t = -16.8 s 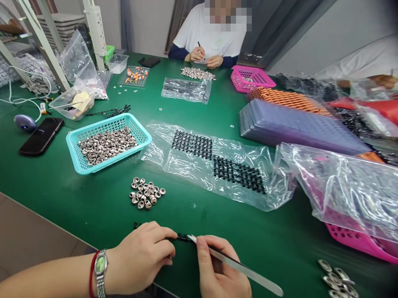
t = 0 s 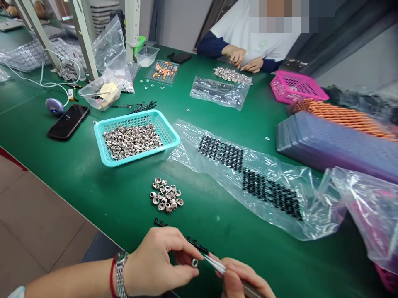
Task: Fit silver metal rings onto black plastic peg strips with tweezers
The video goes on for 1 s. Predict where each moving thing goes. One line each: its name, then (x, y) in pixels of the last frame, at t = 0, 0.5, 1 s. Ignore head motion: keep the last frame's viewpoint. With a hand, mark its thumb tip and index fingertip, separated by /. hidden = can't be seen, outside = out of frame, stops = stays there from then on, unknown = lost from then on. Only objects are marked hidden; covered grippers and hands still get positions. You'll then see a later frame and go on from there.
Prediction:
silver metal ring: (195, 262) (180, 229) hidden
left hand: (200, 276)/(206, 264) (177, 232)/(185, 225) (175, 195)/(173, 198)

